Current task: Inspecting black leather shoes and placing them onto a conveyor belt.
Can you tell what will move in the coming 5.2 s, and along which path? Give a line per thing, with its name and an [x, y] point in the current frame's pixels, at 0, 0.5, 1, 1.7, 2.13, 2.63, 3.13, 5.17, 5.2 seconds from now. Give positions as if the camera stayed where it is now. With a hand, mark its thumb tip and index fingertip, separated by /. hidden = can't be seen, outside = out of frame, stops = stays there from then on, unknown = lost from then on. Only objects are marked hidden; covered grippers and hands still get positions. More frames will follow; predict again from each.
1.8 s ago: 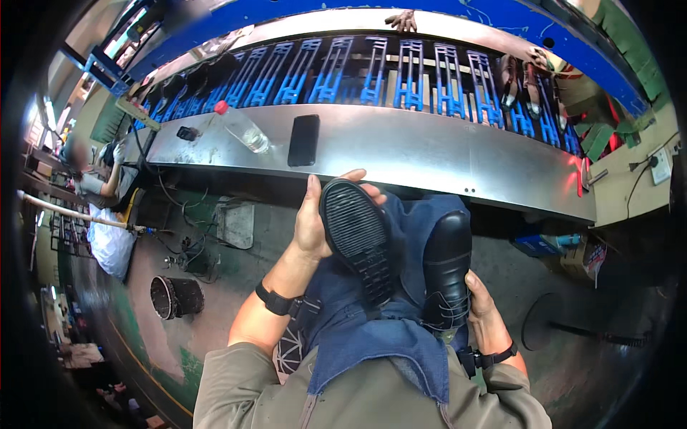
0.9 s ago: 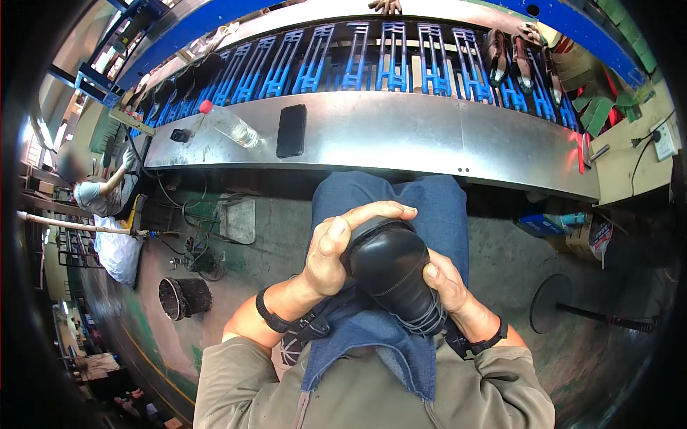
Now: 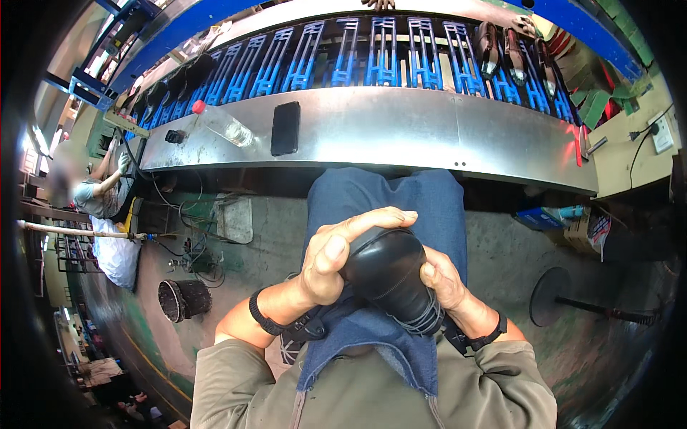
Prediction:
black leather lace-up shoe: [393, 277] [406, 273] [442, 247] [442, 253] [355, 220] [373, 246] [376, 259] [411, 173] [410, 170]
black rubber sole: [370, 235] [394, 224] [430, 210] [428, 212] [393, 193] [406, 213] [417, 252] [414, 214] [413, 211]
left hand: [330, 240]/[398, 221] [405, 278]/[389, 209] [436, 264]/[407, 184] [431, 279]/[424, 184] [354, 201]/[354, 170] [366, 213]/[366, 160] [378, 203]/[359, 155] [414, 219]/[402, 184] [412, 211]/[400, 180]
right hand: [424, 265]/[393, 251] [437, 262]/[400, 246] [467, 225]/[423, 217] [464, 210]/[418, 209] [383, 244]/[384, 216] [375, 223]/[389, 167] [393, 215]/[384, 178] [432, 190]/[432, 168] [430, 194]/[430, 170]

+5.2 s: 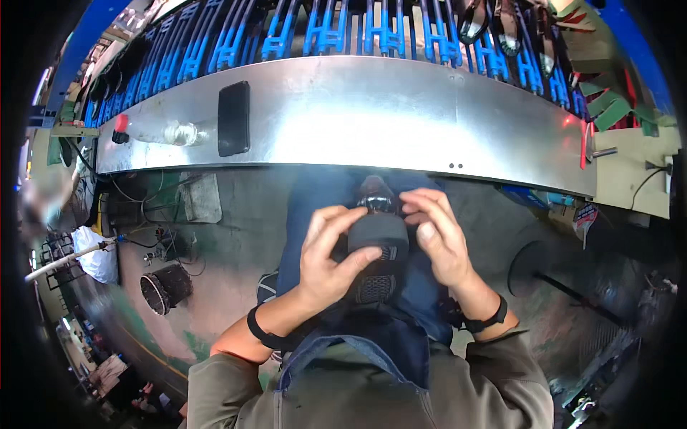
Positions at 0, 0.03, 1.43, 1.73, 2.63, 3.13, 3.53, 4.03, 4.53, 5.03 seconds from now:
black leather lace-up shoe: [375, 201] [373, 194] [394, 293] [403, 310] [433, 276] [440, 180] [311, 25] [308, 19] [306, 12] [306, 12]
black rubber sole: [377, 257] [376, 252] [389, 325] [396, 377] [444, 246] [460, 201] hidden hidden hidden hidden
black leather lace-up shoe: [473, 18] [473, 18] [473, 18] [473, 18] [473, 18] [473, 18] [453, 20] [477, 92] [484, 113] [481, 112]
left hand: [377, 261]/[362, 219] [374, 250]/[360, 210] [377, 339]/[371, 252] [363, 309]/[316, 244] [382, 301]/[386, 266] [427, 210]/[414, 155] [330, 27]/[295, 8] outside unknown
right hand: [402, 225]/[404, 190] [398, 230]/[401, 194] [460, 315]/[396, 274] [433, 219]/[406, 175] [503, 264]/[482, 250] [507, 154]/[477, 152] [439, 32]/[470, 20] [498, 136]/[504, 107] [483, 155]/[502, 137] [481, 155]/[501, 138]

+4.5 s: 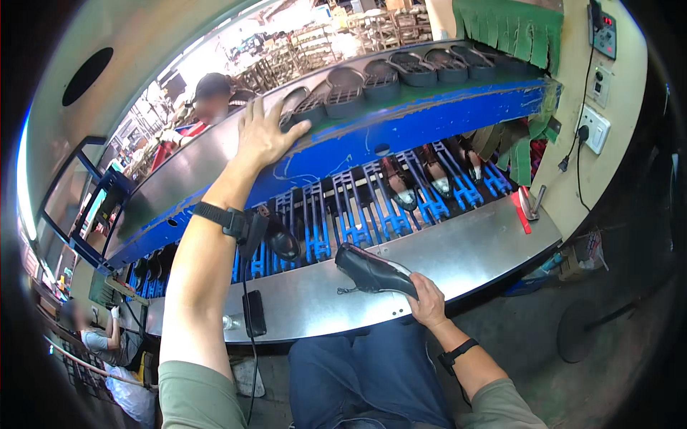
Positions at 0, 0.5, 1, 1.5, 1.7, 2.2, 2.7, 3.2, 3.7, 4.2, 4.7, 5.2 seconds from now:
black leather lace-up shoe: [374, 272] [373, 273] [370, 307] [379, 408] [398, 392] [327, 422] [333, 422] [316, 424] [322, 420] [353, 408] [344, 410] [281, 411]
black rubber sole: [290, 105] [302, 99] [315, 379] [320, 382] [307, 387] [298, 392] [295, 398] [305, 392] [314, 389] [345, 374] [341, 378] [312, 385]
left hand: [302, 123]/[283, 99] [303, 134]/[285, 132] [352, 413]/[346, 410] [282, 343]/[296, 336] [258, 351]/[292, 338] [269, 378]/[316, 372] [268, 393]/[319, 384] [269, 393]/[320, 382] [330, 420]/[296, 377] [364, 411]/[324, 363] [363, 421]/[317, 366] [275, 387]/[294, 369]
right hand: [409, 294]/[412, 275] [409, 295]/[412, 276] [381, 290]/[381, 262] [399, 378]/[393, 360] [428, 381]/[405, 387] [358, 410]/[346, 400] [361, 409]/[348, 400] [358, 407]/[347, 401] [366, 406]/[350, 400] [387, 377]/[361, 382] [387, 370]/[355, 379] [327, 406]/[338, 403]

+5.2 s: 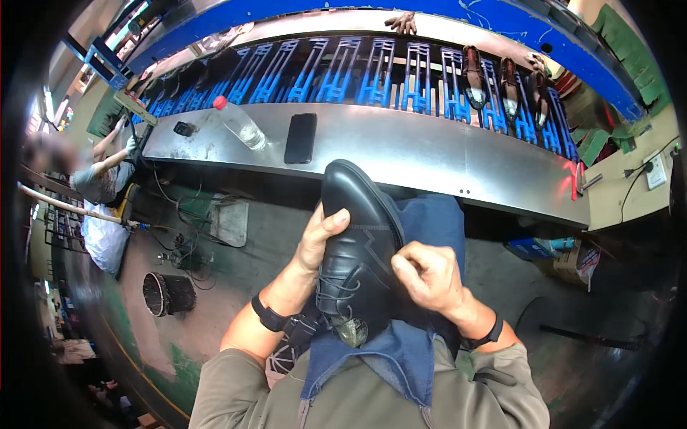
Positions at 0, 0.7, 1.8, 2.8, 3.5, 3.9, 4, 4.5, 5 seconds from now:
black leather lace-up shoe: [354, 249] [369, 262] [386, 236] [404, 183] [418, 188] [416, 244] [424, 246] [450, 275] [395, 245]
black rubber sole: [393, 223] [393, 221] hidden [405, 217] [414, 214] [417, 285] [420, 280] [436, 334] [415, 213]
left hand: [348, 212]/[368, 198] [364, 231]/[358, 176] [361, 178]/[388, 185] [404, 217]/[394, 200] [409, 223]/[414, 197] [417, 277]/[432, 230] [424, 254]/[433, 229] [418, 281]/[435, 219] [393, 238]/[389, 210]
right hand: [391, 260]/[402, 259] [379, 230]/[378, 190] [403, 288]/[396, 259] [416, 218]/[421, 193] [427, 209]/[420, 188] [427, 269]/[410, 251] [440, 259]/[416, 246] [511, 224]/[488, 192] [402, 250]/[410, 216]

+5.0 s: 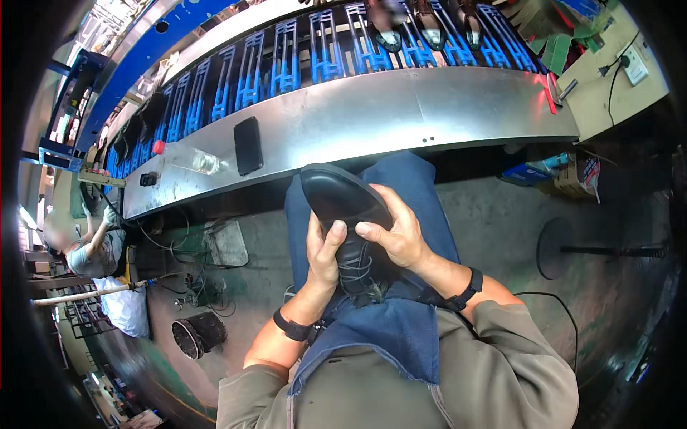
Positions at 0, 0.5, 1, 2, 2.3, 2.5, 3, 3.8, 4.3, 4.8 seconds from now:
black leather lace-up shoe: [349, 227] [378, 212] [369, 212] [423, 229] [387, 138] [306, 75] [273, 59] stops
black rubber sole: [363, 187] hidden hidden [428, 205] [415, 152] [328, 91] hidden hidden hidden hidden
black leather lace-up shoe: [384, 25] [384, 25] [384, 25] [384, 25] [384, 25] [384, 25] [387, 36] [443, 97] [448, 98] [449, 98]
left hand: [343, 222]/[337, 192] [376, 191]/[363, 153] [366, 181]/[343, 159] [397, 252]/[412, 202] [368, 146]/[372, 133] [302, 60]/[302, 67] [313, 80]/[307, 55] outside outside outside
right hand: [359, 231]/[361, 190] [380, 195]/[380, 152] [372, 180]/[379, 154] [470, 197]/[447, 201] [456, 104]/[429, 116] [391, 60]/[400, 49] [397, 48]/[404, 34] [459, 140]/[476, 116] [465, 140]/[480, 119] [466, 139]/[480, 118]

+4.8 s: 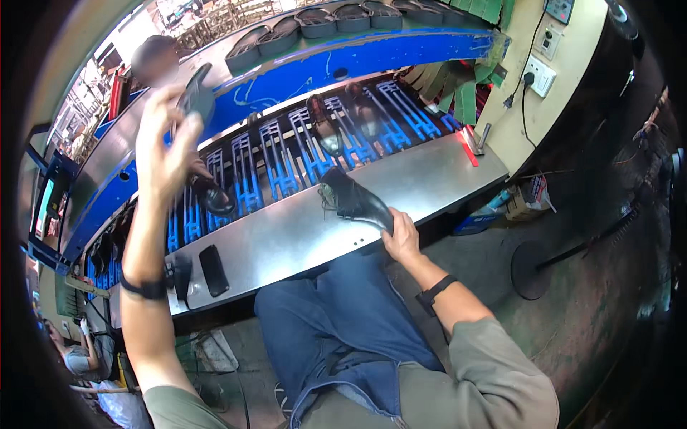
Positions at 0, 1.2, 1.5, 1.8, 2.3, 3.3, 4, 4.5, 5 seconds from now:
black leather lace-up shoe: [356, 201] [367, 323] [324, 360] [330, 362] [324, 362] [337, 354] [355, 334] [302, 331] [289, 357]
black rubber sole: [194, 99] [298, 344] [289, 333] [298, 338] [301, 336] [313, 322] [339, 293] [285, 261] [298, 298]
left hand: [197, 130]/[185, 131] [223, 321]/[261, 304] [244, 325]/[288, 315] [261, 337]/[303, 326] [266, 340]/[307, 326] [329, 353]/[284, 321] [329, 334]/[301, 299] [301, 329]/[276, 295] [259, 338]/[286, 309]
right hand: [384, 230]/[391, 207] [381, 299]/[357, 316] [346, 347]/[326, 348] [352, 352]/[331, 351] [352, 348]/[331, 350] [362, 338]/[338, 342] [378, 296]/[341, 323] [322, 337]/[320, 318] [283, 334]/[280, 299]

